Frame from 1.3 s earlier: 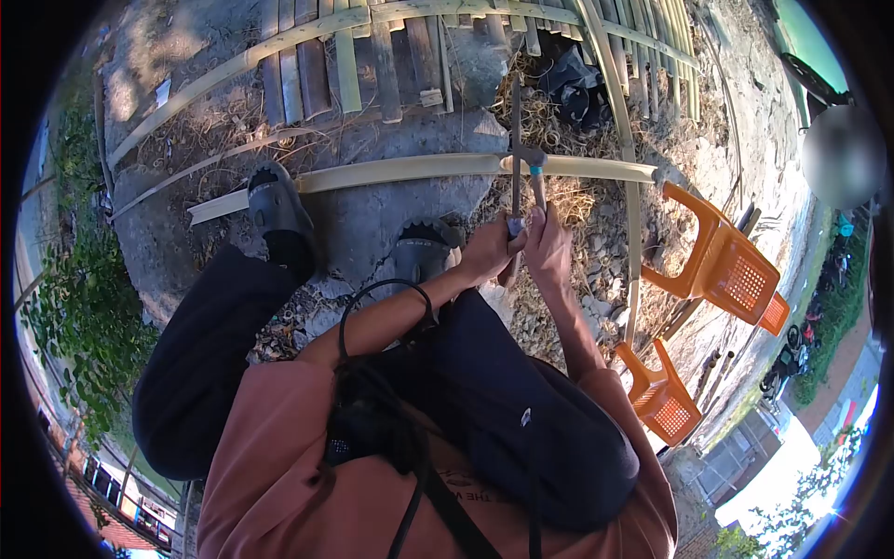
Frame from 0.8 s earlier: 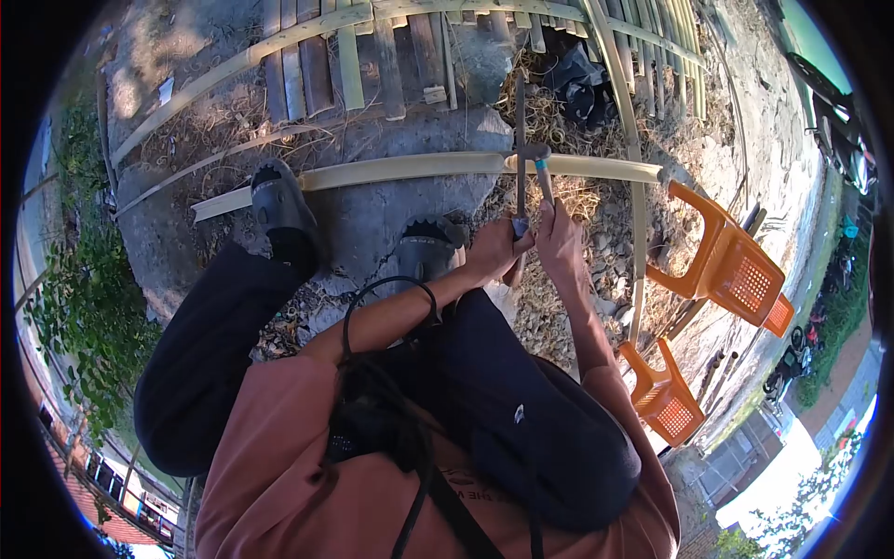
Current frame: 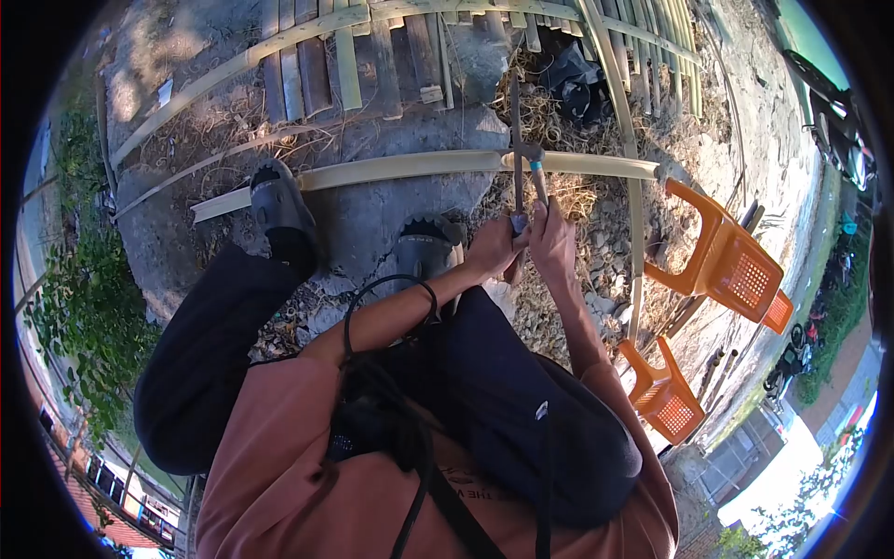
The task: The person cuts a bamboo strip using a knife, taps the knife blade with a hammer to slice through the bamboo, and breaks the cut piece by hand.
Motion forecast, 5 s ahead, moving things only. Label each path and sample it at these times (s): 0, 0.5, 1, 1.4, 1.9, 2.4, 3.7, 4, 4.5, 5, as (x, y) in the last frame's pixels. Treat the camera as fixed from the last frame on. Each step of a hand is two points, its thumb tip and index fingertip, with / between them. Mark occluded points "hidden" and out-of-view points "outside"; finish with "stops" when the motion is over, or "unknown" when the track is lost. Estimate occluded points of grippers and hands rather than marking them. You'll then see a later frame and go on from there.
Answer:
long knife with wooden handle: (518, 184) (518, 184) (518, 183) (519, 183) (518, 182) (518, 182) (520, 182) (526, 182) (523, 192) (540, 199)
hammer with teal-trimmed handle: (541, 190) (545, 187) (538, 187) (565, 192) (542, 185) (539, 189) (575, 203) (583, 222) (564, 243) (563, 245)
left hand: (533, 230)/(512, 223) (534, 228)/(510, 221) (531, 221)/(509, 210) (533, 227)/(510, 220) (533, 226)/(511, 217) (533, 227)/(510, 218) (532, 229)/(512, 223) (541, 241)/(527, 225) (533, 262)/(513, 239) (523, 285)/(522, 245)
right hand: (537, 200)/(539, 204) (540, 202)/(543, 210) (533, 190)/(539, 198) (555, 198)/(559, 190) (540, 194)/(544, 200) (541, 195)/(543, 205) (572, 199)/(561, 214) (580, 217)/(567, 227) (559, 244)/(564, 245) (517, 241)/(514, 236)

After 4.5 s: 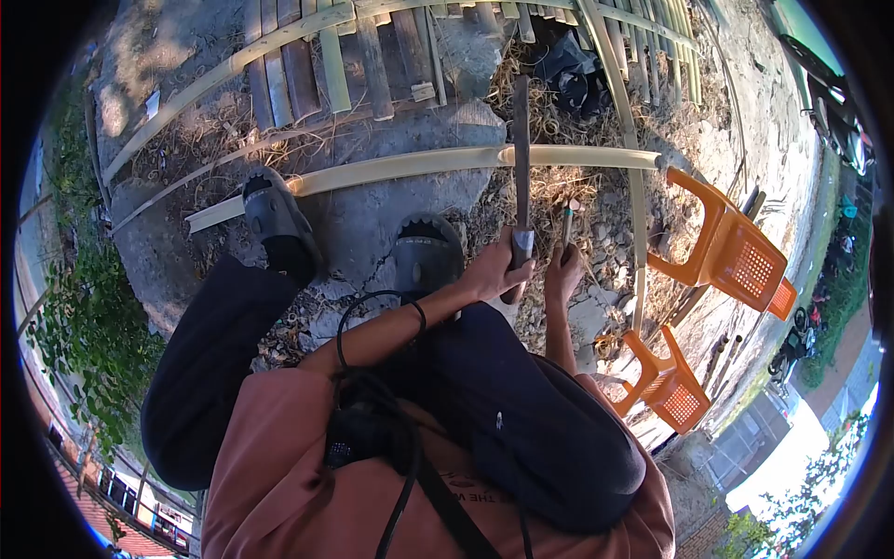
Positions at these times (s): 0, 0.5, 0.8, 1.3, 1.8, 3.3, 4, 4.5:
long knife with wooden handle: (522, 189) (539, 195) (535, 191) (512, 196) (578, 197) (517, 178) (514, 169) (517, 169)
split bamboo strip: (422, 161) (422, 161) (422, 161) (428, 166) (463, 160) (426, 164) (427, 150) (428, 150)
left hand: (535, 261)/(513, 237) (526, 283)/(523, 243) (484, 250)/(484, 220) (397, 181)/(398, 148) (414, 172)/(417, 144) (399, 180)/(405, 148) (411, 156)/(420, 134) (412, 152)/(421, 135)
right hand: (561, 239)/(566, 240) (518, 240)/(514, 234) (516, 225)/(513, 227) (510, 246)/(526, 238) (537, 251)/(546, 251) (502, 225)/(507, 231) (505, 214)/(503, 224) (512, 214)/(509, 224)

